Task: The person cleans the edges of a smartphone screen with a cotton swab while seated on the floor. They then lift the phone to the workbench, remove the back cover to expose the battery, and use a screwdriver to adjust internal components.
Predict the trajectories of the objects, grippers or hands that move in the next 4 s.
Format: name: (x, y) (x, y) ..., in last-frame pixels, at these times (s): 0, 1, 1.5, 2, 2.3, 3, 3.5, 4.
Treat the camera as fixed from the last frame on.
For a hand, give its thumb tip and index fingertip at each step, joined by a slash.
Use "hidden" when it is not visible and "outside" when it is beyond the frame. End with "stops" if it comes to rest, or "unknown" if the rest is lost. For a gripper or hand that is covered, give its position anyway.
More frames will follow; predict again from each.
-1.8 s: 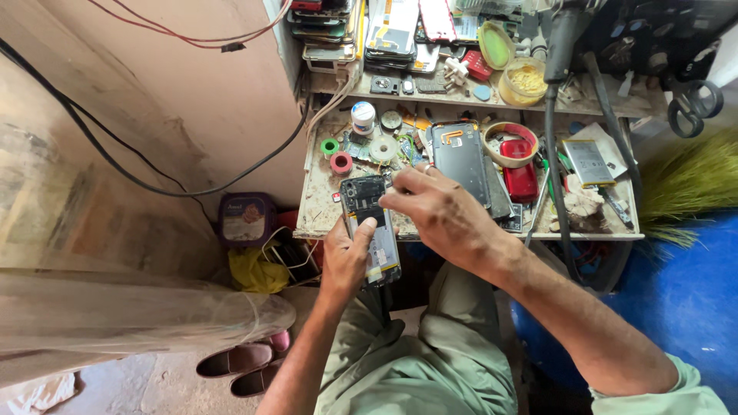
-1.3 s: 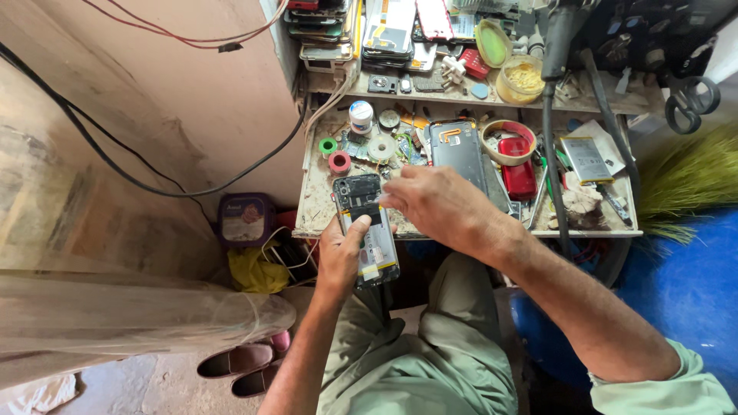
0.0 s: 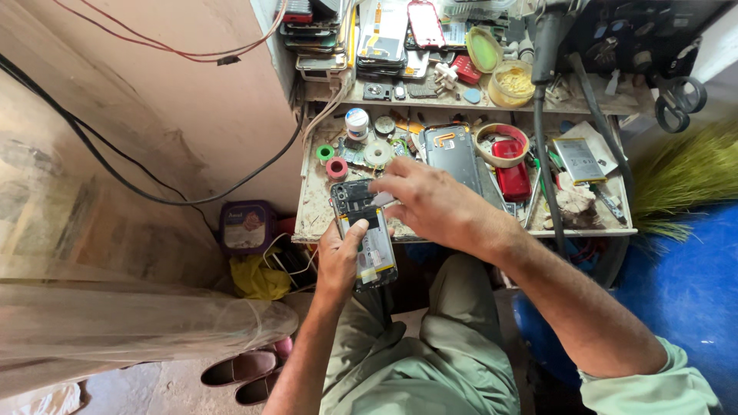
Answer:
opened black smartphone with exposed battery: (363, 234) (364, 233) (361, 233) (359, 218) (378, 183) (348, 201) (349, 200) (320, 211)
small gray precision screwdriver: (384, 198) (377, 202) (406, 184) (420, 180) (438, 176) (379, 195) (386, 192) (386, 195)
left hand: (363, 223)/(368, 211) (362, 222)/(367, 211) (357, 222)/(369, 213) (360, 209)/(354, 211) (367, 206)/(360, 175) (353, 195)/(352, 186) (351, 193)/(348, 180) (352, 207)/(346, 181)
right hand: (385, 212)/(376, 186) (386, 206)/(377, 202) (408, 192)/(402, 175) (425, 191)/(419, 174) (442, 184)/(435, 173) (370, 200)/(362, 170) (371, 192)/(375, 173) (390, 193)/(378, 177)

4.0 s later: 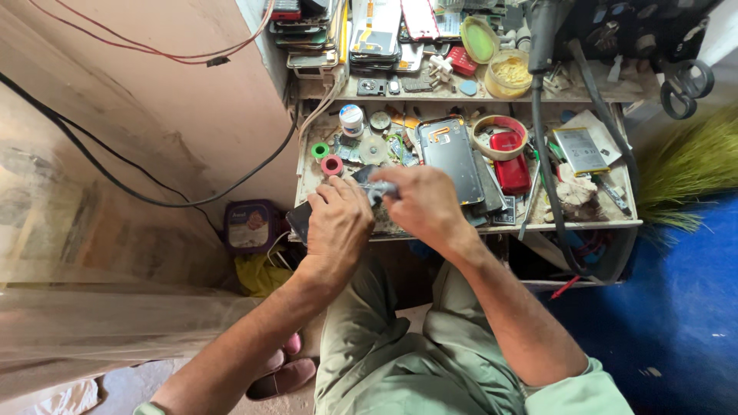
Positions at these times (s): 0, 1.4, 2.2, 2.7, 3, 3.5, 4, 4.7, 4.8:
opened black smartphone with exposed battery: (314, 207) (338, 212) (338, 213) (340, 214) (339, 214) (307, 224) (292, 231) (333, 225) (335, 223)
small gray precision screwdriver: (379, 190) (384, 191) (386, 185) (369, 203) (369, 191) (403, 182) (439, 266) (420, 266) (412, 251)
left hand: (346, 203)/(339, 177) (338, 205)/(337, 181) (336, 206)/(338, 185) (343, 208)/(340, 190) (341, 208)/(337, 186) (305, 212)/(308, 195) (290, 225)/(292, 206) (331, 217)/(332, 194) (333, 214)/(336, 194)
right hand: (383, 188)/(371, 172) (383, 202)/(382, 178) (378, 197)/(378, 178) (363, 200)/(360, 181) (372, 194)/(368, 180) (386, 188)/(388, 181) (439, 280)/(438, 273) (425, 278)/(428, 260) (421, 268)/(427, 250)

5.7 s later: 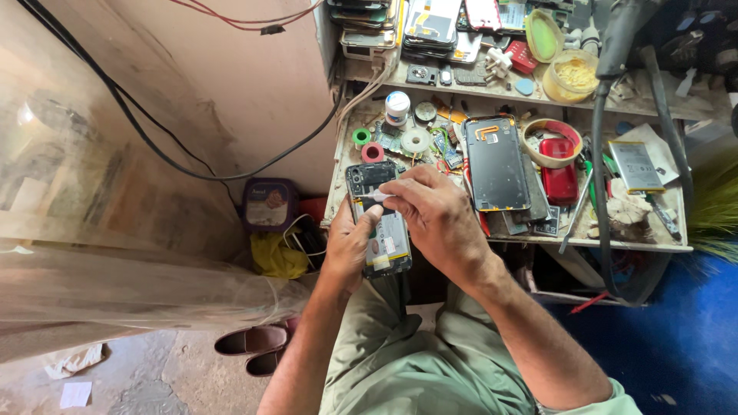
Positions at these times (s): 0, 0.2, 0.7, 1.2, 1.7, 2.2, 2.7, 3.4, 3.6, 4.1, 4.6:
small gray precision screwdriver: (381, 196) (380, 196) (379, 195) (391, 193) (398, 187) (406, 181) (398, 190) (398, 189) (398, 189) (415, 187) (427, 190)
right hand: (388, 202)/(386, 189) (388, 201)/(386, 189) (385, 198)/(384, 187) (394, 201)/(391, 190) (394, 198)/(400, 187) (397, 195)/(394, 181) (399, 201)/(394, 176) (401, 196)/(395, 175) (402, 194)/(395, 179) (421, 193)/(414, 189) (428, 196)/(425, 186)

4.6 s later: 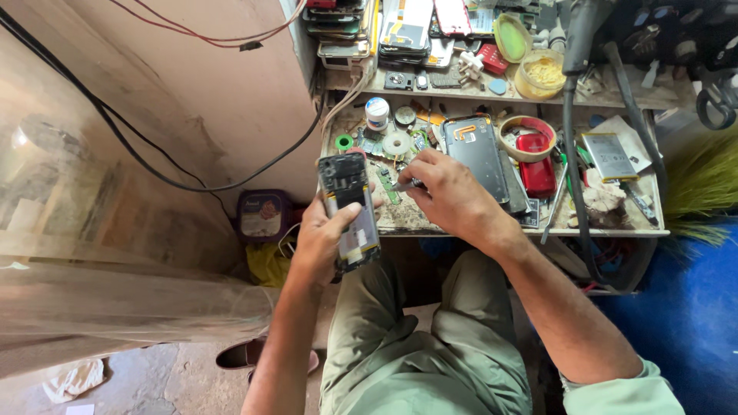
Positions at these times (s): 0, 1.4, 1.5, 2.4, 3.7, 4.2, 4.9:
opened black smartphone with exposed battery: (349, 212) (360, 227) (360, 227) stops
left hand: (354, 208)/(355, 181) (362, 224)/(366, 189) (363, 225)/(366, 188) (368, 226)/(367, 194) stops
right hand: (407, 191)/(404, 181) (414, 183)/(415, 172) (413, 184)/(413, 172) (397, 186)/(408, 180) (405, 185)/(402, 166) stops

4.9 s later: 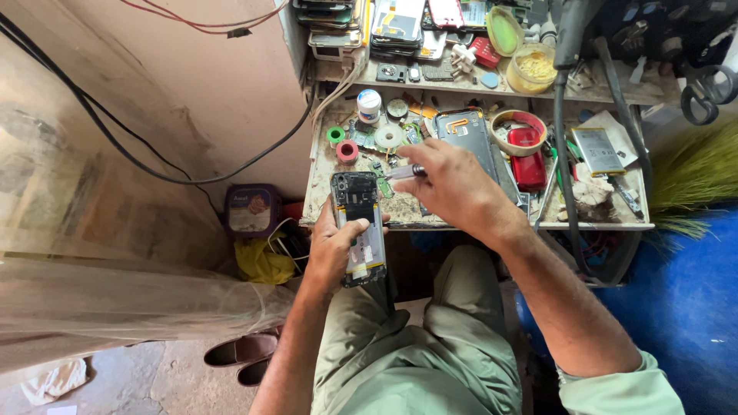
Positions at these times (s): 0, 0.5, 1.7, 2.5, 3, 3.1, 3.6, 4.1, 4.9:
opened black smartphone with exposed battery: (359, 227) (343, 225) (363, 213) (366, 216) stops
left hand: (364, 223)/(359, 189) (349, 221)/(343, 189) (363, 215)/(374, 175) stops
right hand: (398, 177)/(400, 158) (405, 180)/(406, 165) (407, 169)/(405, 155) (393, 169)/(401, 161) (396, 176)/(400, 166) (400, 181)/(402, 162) (396, 172)/(404, 162) (395, 172)/(400, 161) (395, 172)/(399, 143)

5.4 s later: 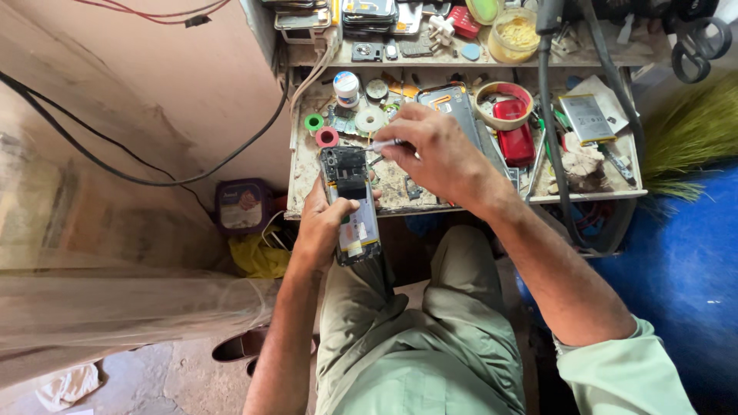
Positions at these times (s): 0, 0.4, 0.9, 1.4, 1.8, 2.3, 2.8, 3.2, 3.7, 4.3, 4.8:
small gray precision screwdriver: (385, 144) (395, 147) (386, 164) (375, 144) (373, 146) (373, 147) (379, 145) stops
right hand: (383, 151)/(382, 137) (398, 155)/(392, 142) (388, 171)/(383, 162) (384, 152)/(381, 134) (378, 152)/(374, 138) (378, 155)/(376, 144) (375, 155)/(379, 128) (375, 155)/(380, 137) (374, 154)/(376, 138) (378, 155)/(378, 133) (383, 157)/(378, 137)

